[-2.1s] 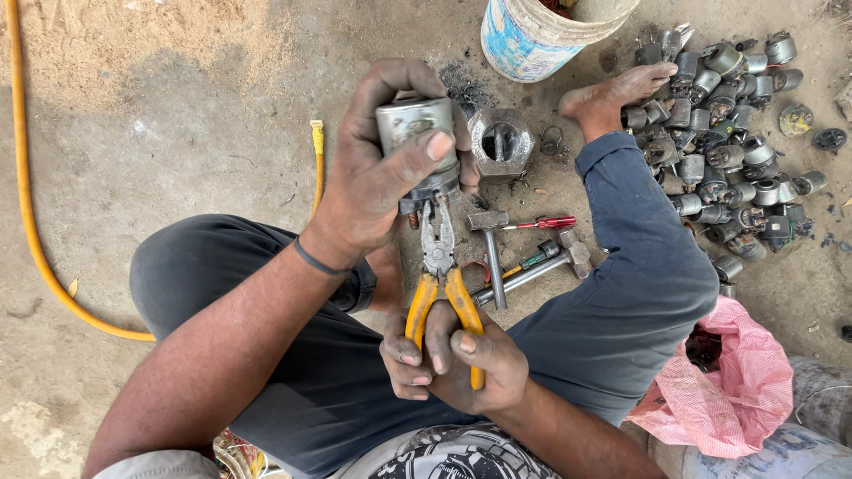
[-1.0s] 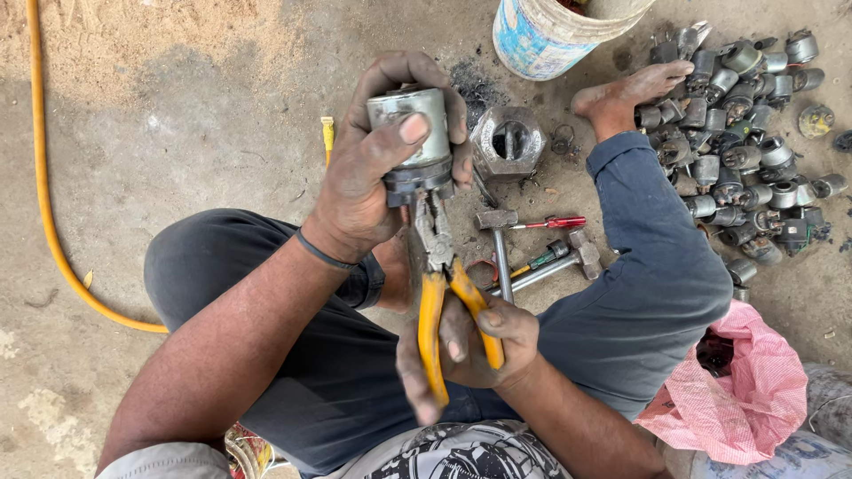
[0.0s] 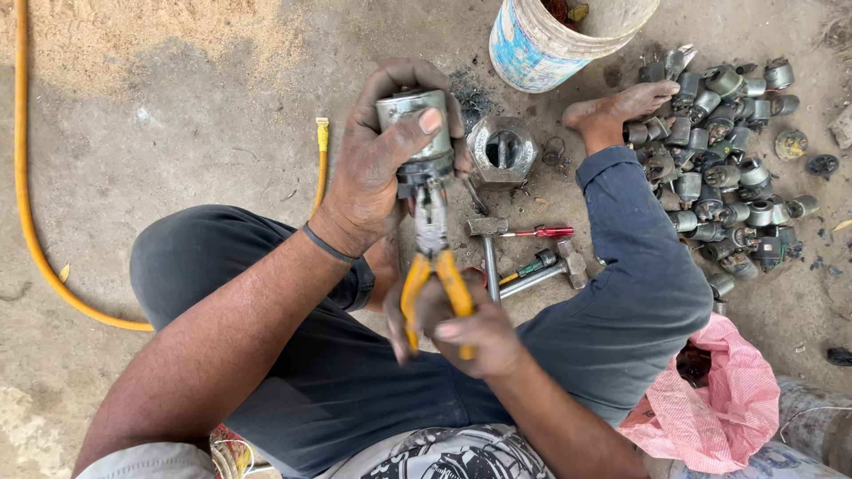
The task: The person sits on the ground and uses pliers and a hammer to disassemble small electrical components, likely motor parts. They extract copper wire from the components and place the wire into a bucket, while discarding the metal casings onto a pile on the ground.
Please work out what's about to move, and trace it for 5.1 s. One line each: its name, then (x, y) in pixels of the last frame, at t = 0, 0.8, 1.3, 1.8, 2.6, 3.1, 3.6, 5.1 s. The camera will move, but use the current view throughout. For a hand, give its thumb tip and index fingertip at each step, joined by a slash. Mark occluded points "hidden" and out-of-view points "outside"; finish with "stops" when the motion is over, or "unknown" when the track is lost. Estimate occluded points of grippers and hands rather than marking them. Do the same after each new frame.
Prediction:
silver cylindrical solenoid with black cap: (417, 140) (435, 152) (439, 153) (442, 155) (437, 153) (467, 160) (467, 155) (446, 157)
yellow-handled pliers: (434, 266) (443, 242) (447, 231) stops
left hand: (430, 121)/(437, 84) (454, 125)/(432, 100) (476, 136)/(445, 111) (481, 142)/(449, 116) (464, 131)/(443, 115) (500, 150)/(475, 119) (498, 145)/(475, 121) (471, 131)/(454, 120)
right hand: (455, 330)/(425, 332) (472, 191)/(479, 187) (469, 185)/(471, 186) (471, 193)/(480, 183) (468, 197)/(478, 187) (489, 192)/(495, 183) (490, 188)/(496, 181) (483, 199)/(488, 186)

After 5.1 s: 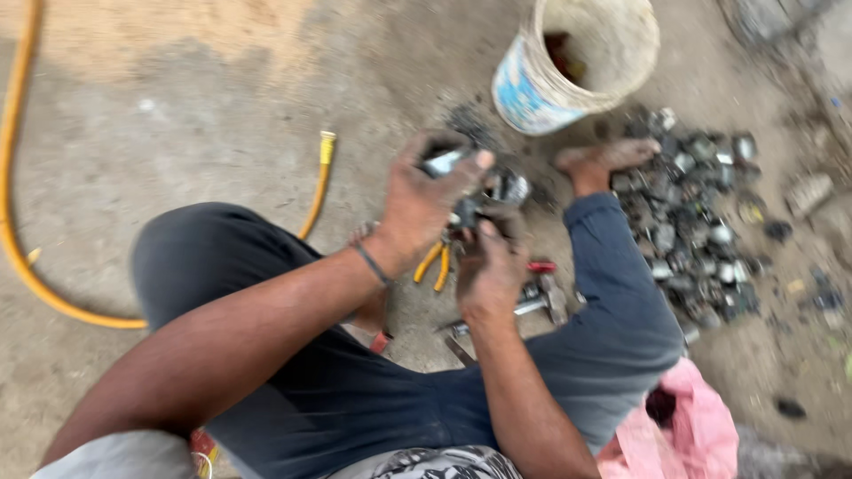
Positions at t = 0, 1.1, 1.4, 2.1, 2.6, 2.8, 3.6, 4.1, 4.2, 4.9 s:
silver cylindrical solenoid with black cap: (455, 184) (449, 181) (447, 180) (439, 181) (441, 182) (442, 180) (444, 183) (439, 182) (428, 179) (444, 172)
left hand: (484, 162)/(467, 150) (477, 157)/(460, 144) (474, 158)/(458, 144) (473, 161)/(454, 143) (476, 166)/(458, 148) (479, 167)/(461, 149) (476, 169)/(461, 147) (472, 171)/(457, 154) (459, 171)/(448, 157) (451, 181)/(447, 174)
right hand: (484, 226)/(490, 215) (471, 222)/(480, 210) (469, 223)/(476, 210) (466, 222)/(470, 212) (454, 216)/(453, 211) (458, 218)/(460, 212) (470, 219)/(466, 210) (457, 222)/(455, 215) (447, 223)/(442, 214) (472, 204)/(464, 196)

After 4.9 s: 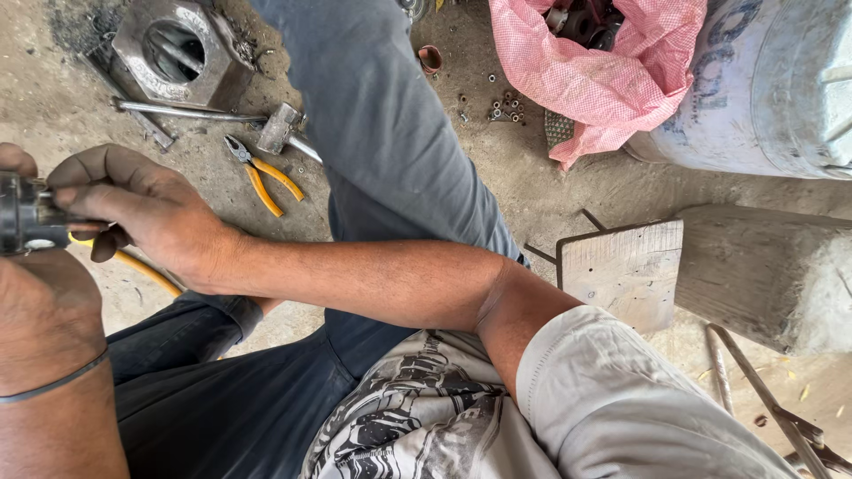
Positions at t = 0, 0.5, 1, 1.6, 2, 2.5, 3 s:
silver cylindrical solenoid with black cap: (13, 214) (10, 167) (17, 151) (8, 143) (8, 135) (142, 173) (266, 205)
left hand: (61, 188)/(59, 180) (42, 156)/(54, 145) (11, 137)/(46, 124) outside outside (163, 142)/(128, 138) (288, 196)/(263, 188)
right hand: (75, 204)/(66, 201) (78, 156)/(67, 153) (82, 139)/(78, 146) (99, 140)/(83, 140) (113, 133)/(107, 136) (190, 17)/(165, 15) (499, 118)/(497, 112)

